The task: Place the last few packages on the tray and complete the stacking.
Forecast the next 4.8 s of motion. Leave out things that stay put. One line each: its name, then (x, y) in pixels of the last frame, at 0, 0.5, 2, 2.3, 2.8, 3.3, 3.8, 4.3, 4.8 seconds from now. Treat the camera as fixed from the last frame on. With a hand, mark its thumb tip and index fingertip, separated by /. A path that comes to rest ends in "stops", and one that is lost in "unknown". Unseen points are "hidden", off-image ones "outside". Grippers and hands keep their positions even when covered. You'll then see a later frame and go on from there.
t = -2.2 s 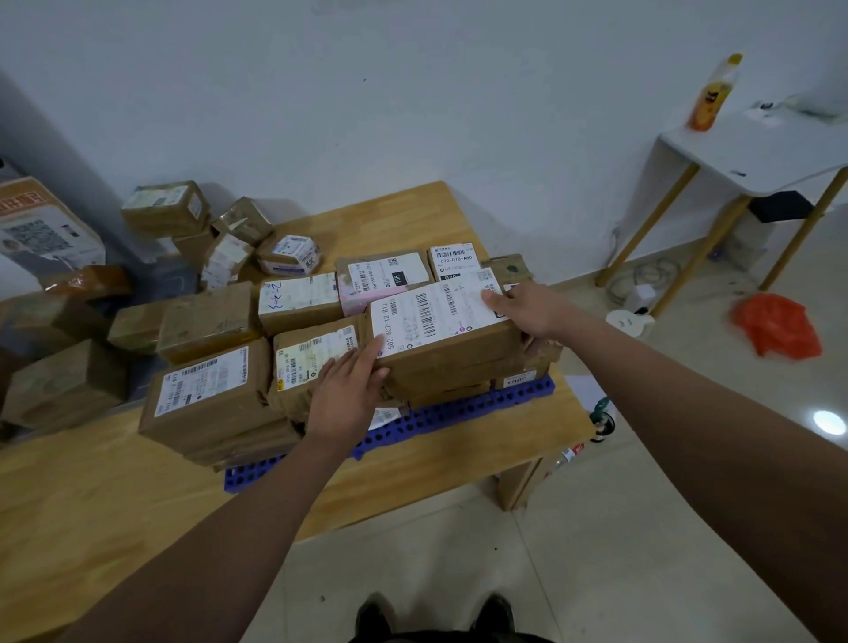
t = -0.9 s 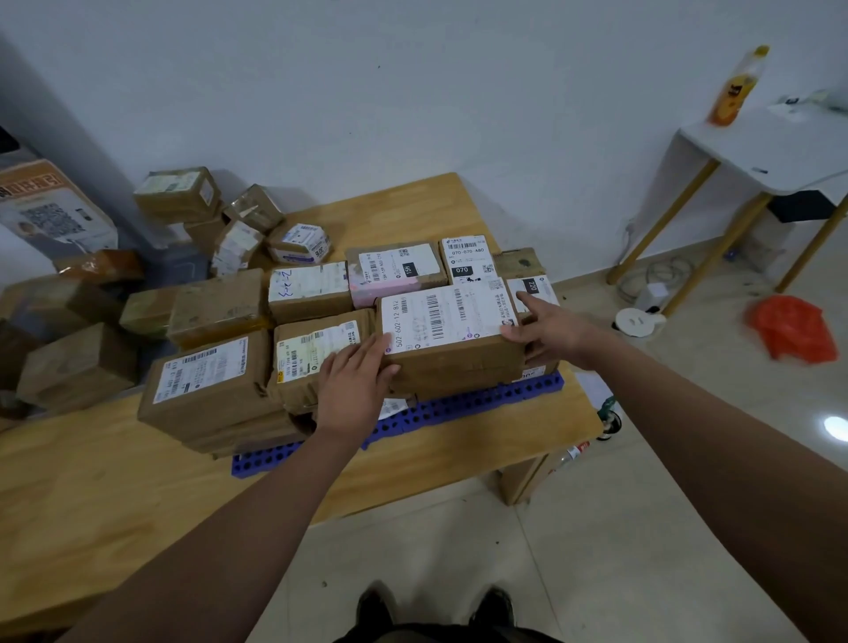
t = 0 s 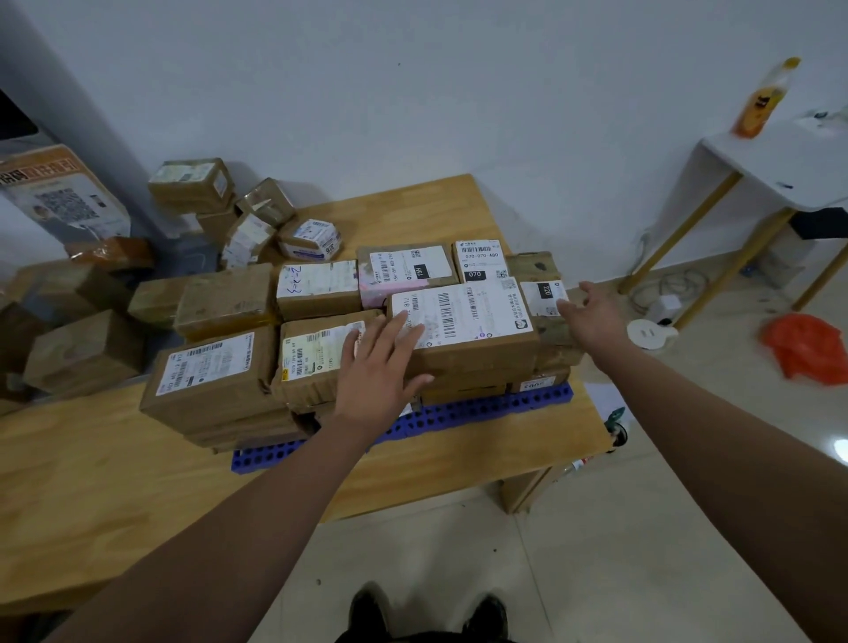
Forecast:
left hand: (429, 371)/(414, 326) (437, 366)/(428, 323) (392, 355)/(374, 322) (303, 361)/(287, 332) (240, 387)/(234, 368) (242, 374)/(243, 363) (250, 296)/(244, 280) (259, 292)/(249, 271) (162, 308)/(152, 285)
right hand: (561, 298)/(579, 284) (549, 337)/(559, 309) (489, 279)/(490, 264) (385, 309)/(385, 287) (292, 348)/(296, 319) (295, 345)/(300, 316) (310, 298)/(291, 250) (312, 312)/(289, 266) (189, 302)/(183, 267)

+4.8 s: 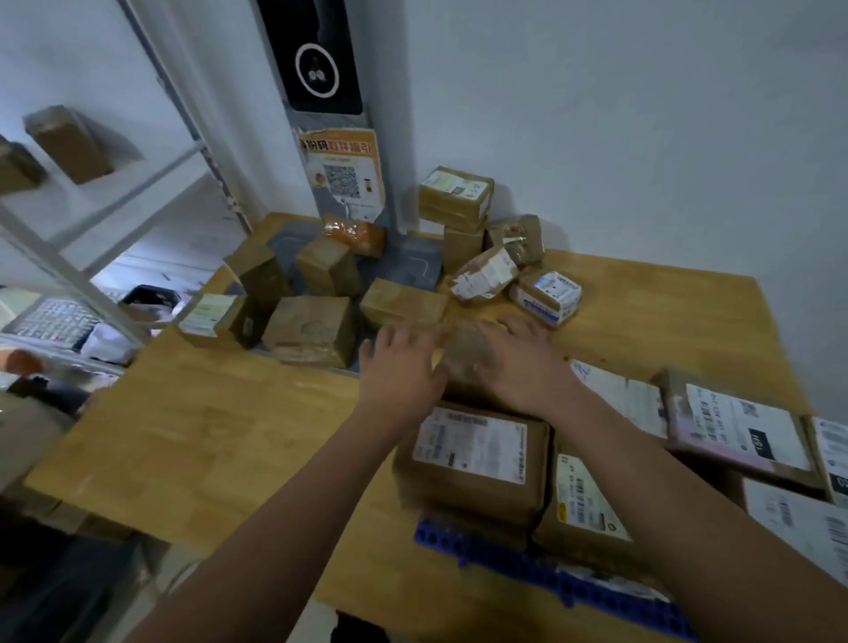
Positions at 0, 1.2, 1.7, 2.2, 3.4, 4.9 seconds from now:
long plain taped cardboard box: (401, 305) (389, 293) (411, 252) (486, 298) (497, 338) (516, 366)
left hand: (443, 358)/(436, 323) (319, 304)/(330, 281) (385, 277)/(373, 211) (449, 287)/(436, 245) (455, 316)/(442, 281) (217, 318)/(211, 287)
right hand: (474, 364)/(474, 317) (398, 299)/(397, 260) (424, 263)/(418, 207) (504, 287)/(537, 243) (550, 324)/(567, 298) (252, 315)/(267, 287)

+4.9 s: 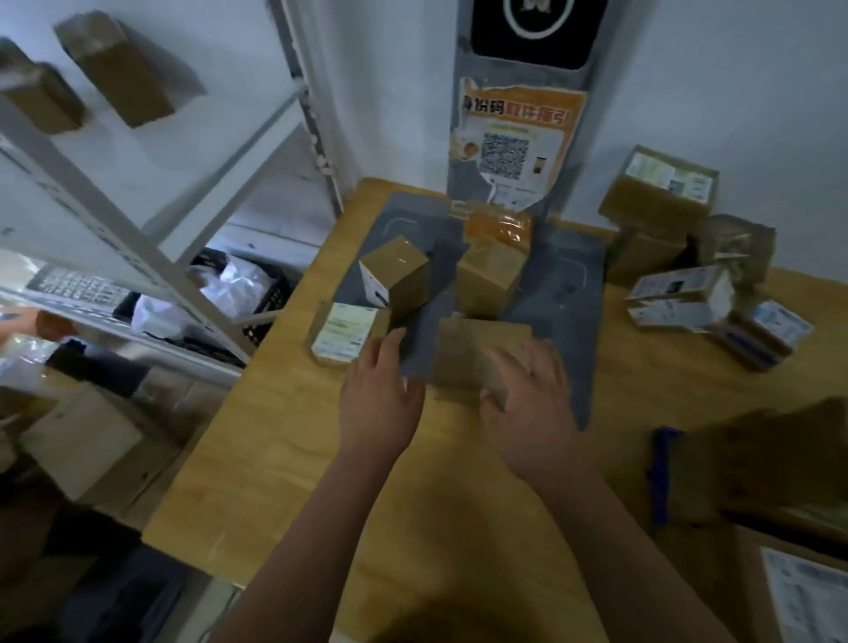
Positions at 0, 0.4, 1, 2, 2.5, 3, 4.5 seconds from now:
small box with pale green label: (348, 333) (355, 335) (357, 330) (337, 341) (344, 328) (461, 397) outside
small box with white 220 label: (395, 276) (395, 276) (373, 276) (424, 293) (414, 286) (557, 403) outside
left hand: (413, 374)/(400, 328) (354, 362)/(346, 310) (372, 346)/(316, 309) (361, 348)/(294, 327) (381, 341)/(297, 318) (529, 443)/(411, 380) outside/(827, 591)
right hand: (483, 386)/(490, 340) (427, 359)/(433, 325) (379, 293)/(342, 235) (398, 303)/(391, 270) (393, 328)/(428, 266) (522, 477)/(597, 421) outside

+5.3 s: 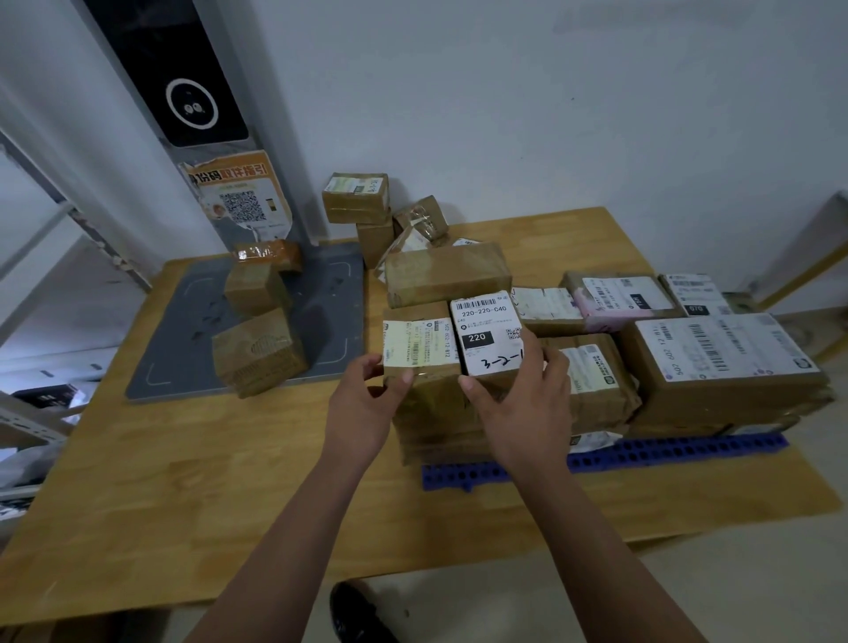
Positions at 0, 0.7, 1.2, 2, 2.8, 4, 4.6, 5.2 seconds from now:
small box with pale green label: (420, 350) (421, 352) (402, 333) stops
medium cardboard box with 122 label: (258, 351) (258, 351) (258, 351) (253, 345) (268, 250) (593, 208) (563, 269) (555, 274)
left hand: (408, 368)/(379, 349) (421, 388)/(382, 348) (332, 383)/(303, 344) (224, 371)/(202, 357) (243, 283)/(218, 249) (568, 176)/(537, 183) (542, 231)/(516, 250) (538, 234)/(504, 239)
right hand: (463, 375)/(524, 328) (468, 386)/(529, 338) (396, 389)/(409, 330) (262, 361)/(296, 320) (279, 266)/(287, 216) (638, 170)/(661, 151) (599, 227)/(611, 218) (591, 230)/(604, 221)

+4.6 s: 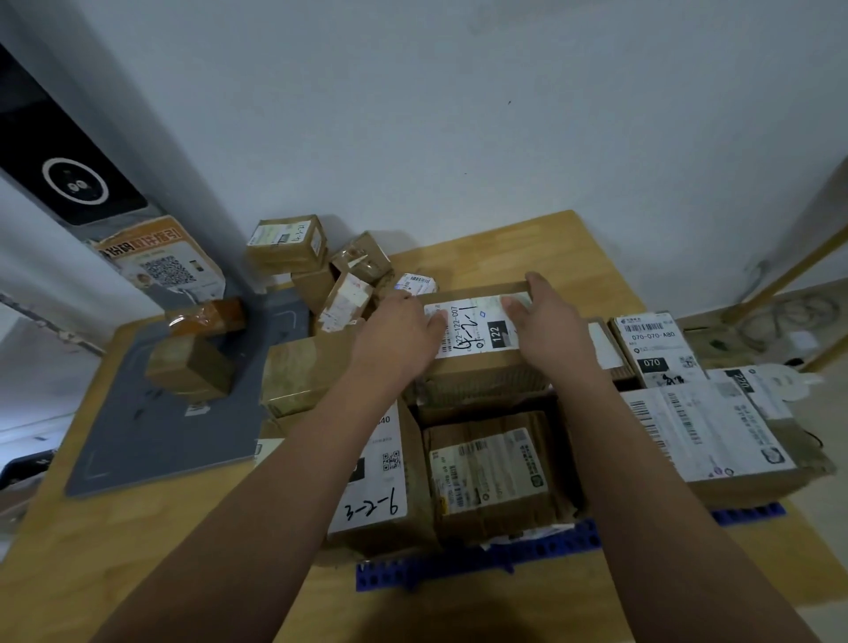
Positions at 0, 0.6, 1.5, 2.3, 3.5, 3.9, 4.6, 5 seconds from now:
medium cardboard box with 122 label: (477, 342) (468, 349) (466, 351) (460, 354) stops
small box with white 032 label: (346, 302) (346, 302) (346, 302) (346, 302) (346, 302) (335, 305) (372, 335) (368, 333)
small box with blue-and-white label: (411, 286) (411, 286) (411, 286) (411, 286) (411, 307) (435, 296) (446, 304) (446, 324)
left hand: (440, 305)/(419, 325) (438, 307)/(408, 310) (438, 313)/(414, 294) (457, 295)/(436, 272) (207, 343)/(216, 325) (290, 321)/(293, 315) (339, 333)/(342, 302) (345, 345)/(334, 309)
right hand: (508, 293)/(530, 272) (500, 297)/(522, 277) (503, 304)/(531, 278) (474, 304)/(488, 271) (312, 299)/(322, 285) (338, 316)/(344, 269) (399, 312)/(405, 272) (390, 326)/(406, 278)

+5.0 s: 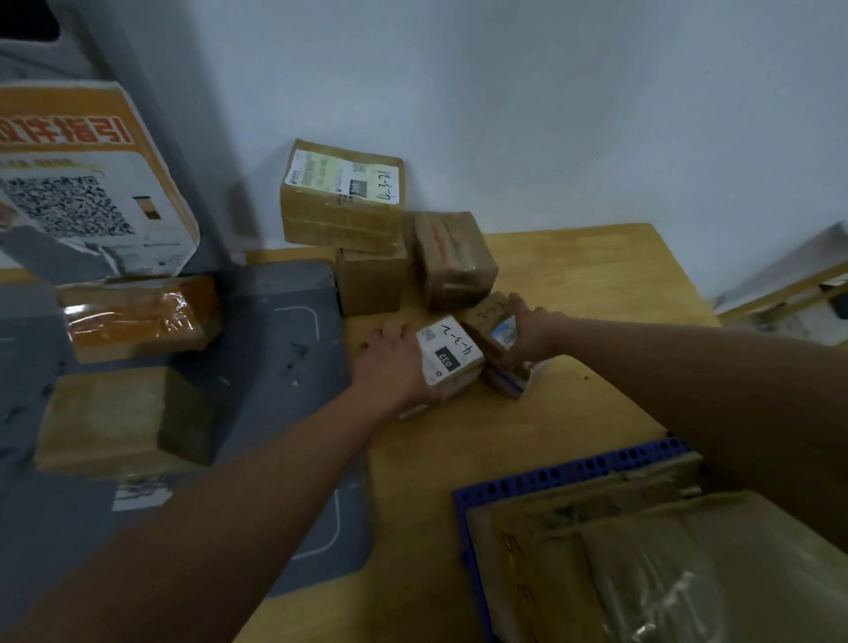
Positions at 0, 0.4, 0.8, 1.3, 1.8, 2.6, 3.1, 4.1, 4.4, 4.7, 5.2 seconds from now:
small box with white 032 label: (440, 361) (428, 299) (448, 212) (723, 190) hidden outside outside outside outside stops
small box with blue-and-white label: (504, 341) (543, 319) (630, 286) outside hidden hidden outside outside outside outside outside
left hand: (444, 395)/(410, 325) (465, 332)/(381, 299) (539, 263)/(372, 180) outside/(728, 136) unknown
right hand: (500, 365)/(514, 290) (497, 319)/(554, 253) (526, 257)/(618, 207) outside unknown

